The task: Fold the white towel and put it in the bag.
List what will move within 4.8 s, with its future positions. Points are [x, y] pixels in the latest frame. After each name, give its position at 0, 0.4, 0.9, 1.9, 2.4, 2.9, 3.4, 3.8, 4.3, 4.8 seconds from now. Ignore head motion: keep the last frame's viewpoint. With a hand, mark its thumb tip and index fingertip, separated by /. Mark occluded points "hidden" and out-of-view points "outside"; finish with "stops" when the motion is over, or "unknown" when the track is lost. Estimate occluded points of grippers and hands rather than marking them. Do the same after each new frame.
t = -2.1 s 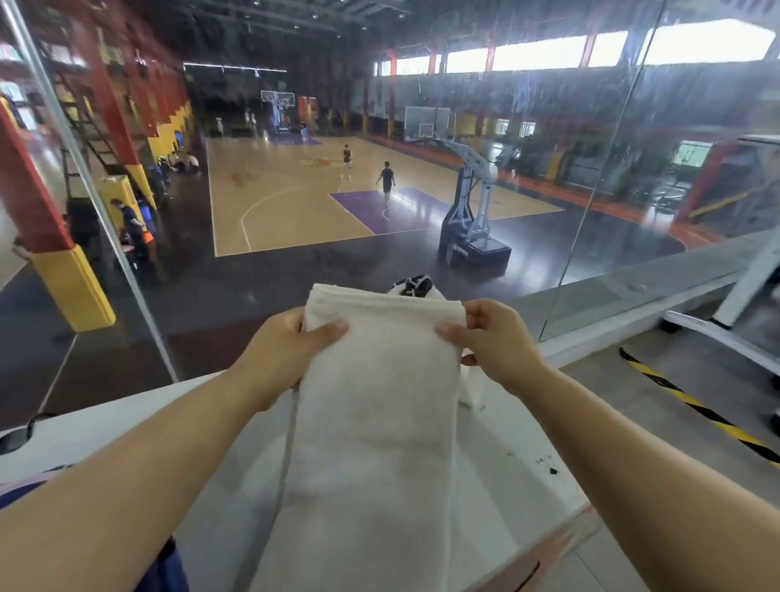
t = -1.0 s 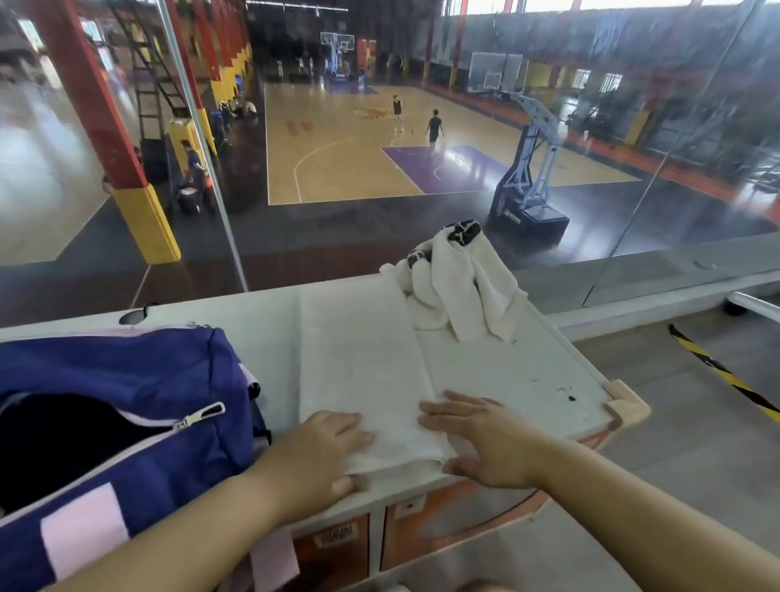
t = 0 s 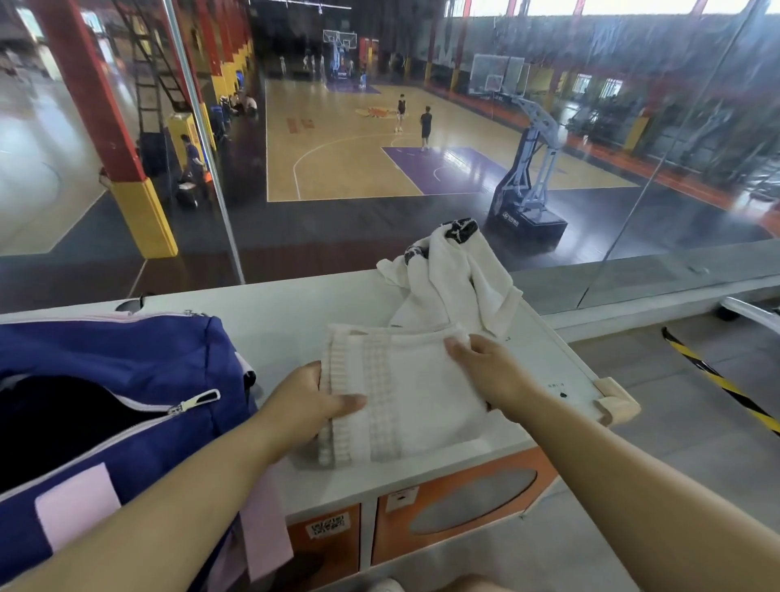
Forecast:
plain white towel: [402, 393] [391, 386] [393, 387] [401, 407] [408, 417] [413, 398] outside outside outside outside
blue duffel bag with pink straps: [97, 433] [97, 433] [97, 433] [97, 433] [97, 433] [97, 433] [97, 433] [114, 483] [120, 479] [113, 475]
left hand: [370, 391]/[368, 371] [348, 358]/[347, 359] [386, 455]/[380, 383] [380, 393]/[352, 390] [387, 447]/[366, 393] [307, 423]/[312, 384] outside outside outside outside
right hand: [447, 335]/[442, 353] [432, 361]/[448, 374] [419, 446]/[418, 382] [432, 389]/[456, 369] [464, 438]/[460, 396] [468, 389]/[469, 375] [110, 378]/[98, 310] outside outside outside

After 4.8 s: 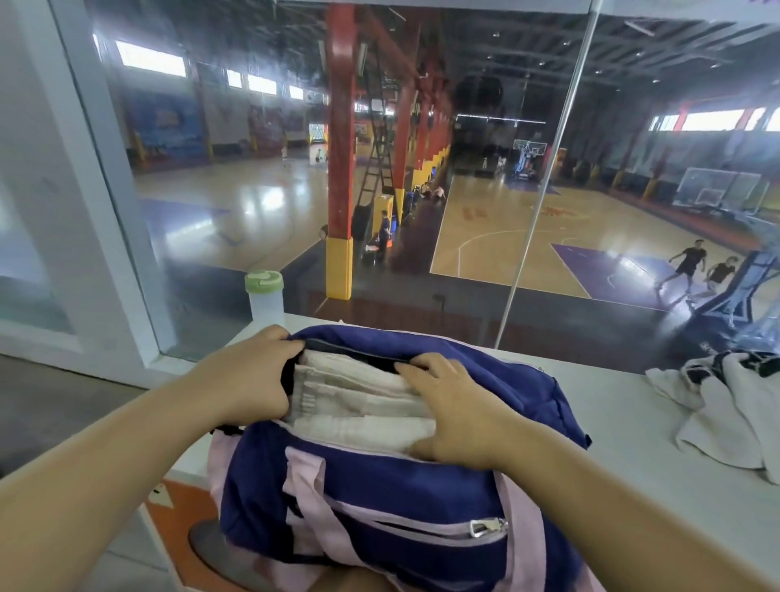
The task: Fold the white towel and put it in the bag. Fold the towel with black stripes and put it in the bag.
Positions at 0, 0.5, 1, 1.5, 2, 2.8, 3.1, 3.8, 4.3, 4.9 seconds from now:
plain white towel: [362, 405] [345, 407] [351, 414] [376, 396] hidden hidden hidden hidden hidden hidden
white towel with black stripe: [729, 409] [729, 409] [729, 409] [729, 409] [732, 419] [709, 441] [698, 462] [682, 471] [642, 468] [645, 508]
blue duffel bag with pink straps: [390, 470] [393, 487] [397, 473] [543, 391] stops
left hand: [285, 399]/[302, 374] [294, 404]/[312, 360] [330, 369]/[341, 338] [573, 405]/[568, 396] [713, 433]/[706, 422] [626, 421]/[636, 433] [698, 430]/[675, 423] [625, 413]/[608, 420] [684, 474]/[659, 465] [615, 454]/[599, 435]
right hand: [401, 441]/[390, 365] [357, 446]/[320, 403] [367, 447]/[348, 400] [657, 469]/[639, 429] outside outside outside outside [770, 437]/[772, 439] [760, 491]/[772, 496]

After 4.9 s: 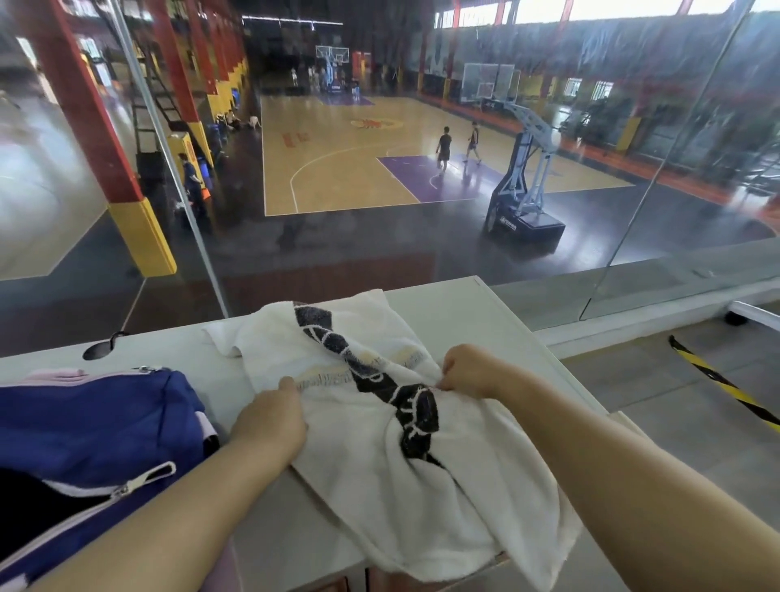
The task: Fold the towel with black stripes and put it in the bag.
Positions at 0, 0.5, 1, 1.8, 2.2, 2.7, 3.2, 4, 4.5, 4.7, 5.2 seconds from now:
white towel with black stripe: [390, 421] [410, 427] [419, 441] [416, 407] [408, 373] [414, 397] [413, 406] [412, 400] [411, 403] [407, 377] [407, 401]
left hand: [300, 414]/[288, 397] [270, 341]/[260, 324] [131, 183]/[114, 134] [213, 224]/[189, 188] [297, 262]/[295, 259] [343, 322]/[339, 322] [374, 507]/[364, 468] [329, 453]/[330, 465] [297, 324]/[305, 330] [300, 276]/[314, 285] [287, 477]/[283, 480]
right hand: [437, 386]/[449, 384] [515, 300]/[527, 293] [680, 189]/[693, 176] [651, 203]/[675, 192] [519, 263]/[517, 256] [476, 320]/[483, 311] [490, 463]/[488, 437] [549, 421]/[528, 432] [541, 333]/[541, 334] [583, 294]/[568, 309] [540, 470]/[528, 469]

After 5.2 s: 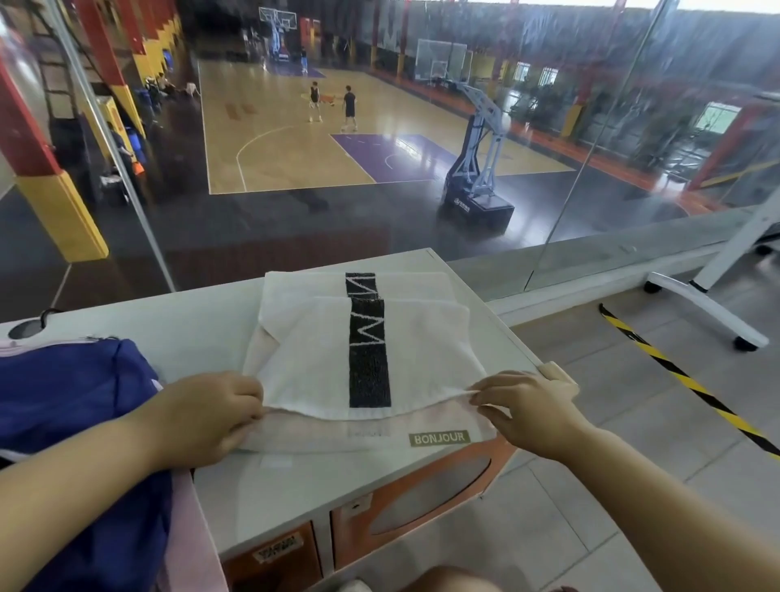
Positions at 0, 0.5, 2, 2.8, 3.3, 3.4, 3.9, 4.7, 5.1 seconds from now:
white towel with black stripe: [366, 360] [366, 364] [413, 366] [381, 288] [390, 329] [389, 381] [390, 382] [381, 356] [380, 355]
left hand: [251, 434]/[247, 439] [229, 455]/[227, 453] [179, 119]/[174, 110] [226, 73]/[229, 87] [251, 335]/[242, 341] [257, 402]/[243, 409] [272, 334]/[270, 345] [297, 300]/[296, 304] [318, 319]/[322, 304]
right hand: [484, 412]/[474, 412] [473, 454]/[465, 438] [671, 148]/[679, 159] [558, 131]/[555, 140] [533, 324]/[536, 327] [527, 378]/[528, 380] [503, 330]/[507, 338] [456, 307]/[464, 314] [407, 338]/[407, 330]

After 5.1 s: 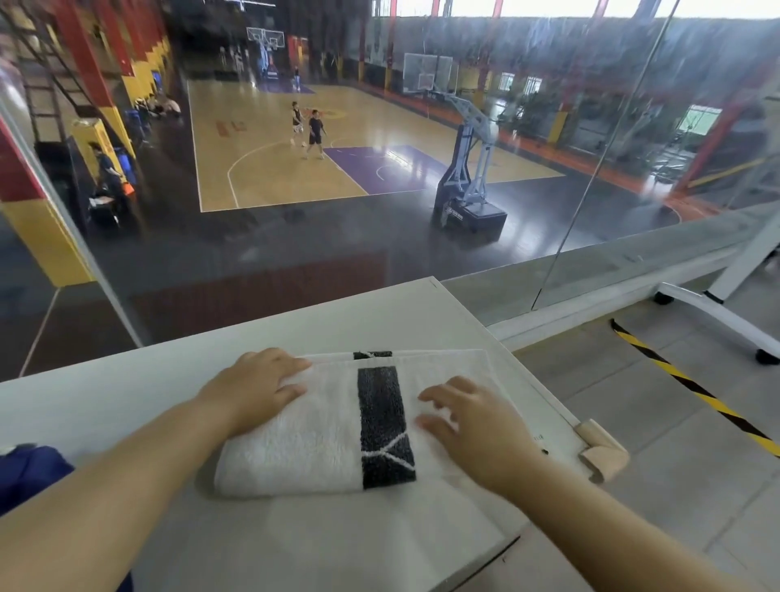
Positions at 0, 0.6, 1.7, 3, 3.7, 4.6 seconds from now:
white towel with black stripe: [381, 424] [378, 450] [390, 509] [394, 459] [398, 500] [378, 582]
left hand: [304, 379]/[310, 356] [305, 510]/[342, 490] [314, 555]/[342, 516] [345, 545]/[351, 475] [361, 464]/[324, 475] outside/[327, 548]
right hand: [416, 408]/[415, 393] [440, 446]/[423, 404] [462, 435]/[445, 461] [426, 540]/[428, 473] [428, 464]/[474, 477] outside/[455, 528]

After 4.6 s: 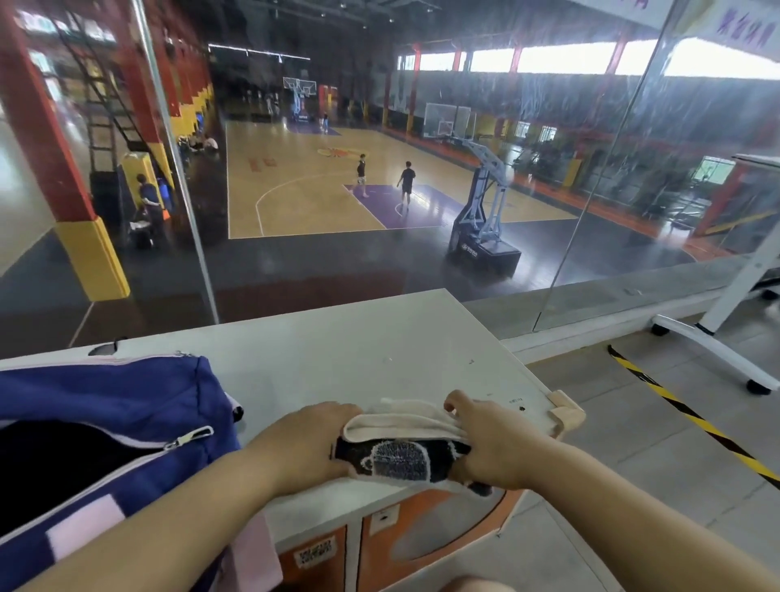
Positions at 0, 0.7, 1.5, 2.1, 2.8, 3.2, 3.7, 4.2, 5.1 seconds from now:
white towel with black stripe: [402, 444] [139, 386] outside outside outside outside outside outside outside
blue duffel bag with pink straps: [91, 458] [91, 458] [103, 536] [47, 543] outside outside outside outside outside
left hand: [363, 466]/[371, 426] outside outside outside outside outside outside outside outside
right hand: [453, 466]/[451, 420] [187, 435]/[205, 386] [13, 507]/outside [64, 495]/[8, 457] [68, 462]/[11, 473] [1, 527]/outside [5, 567]/outside [85, 493]/[63, 450] outside

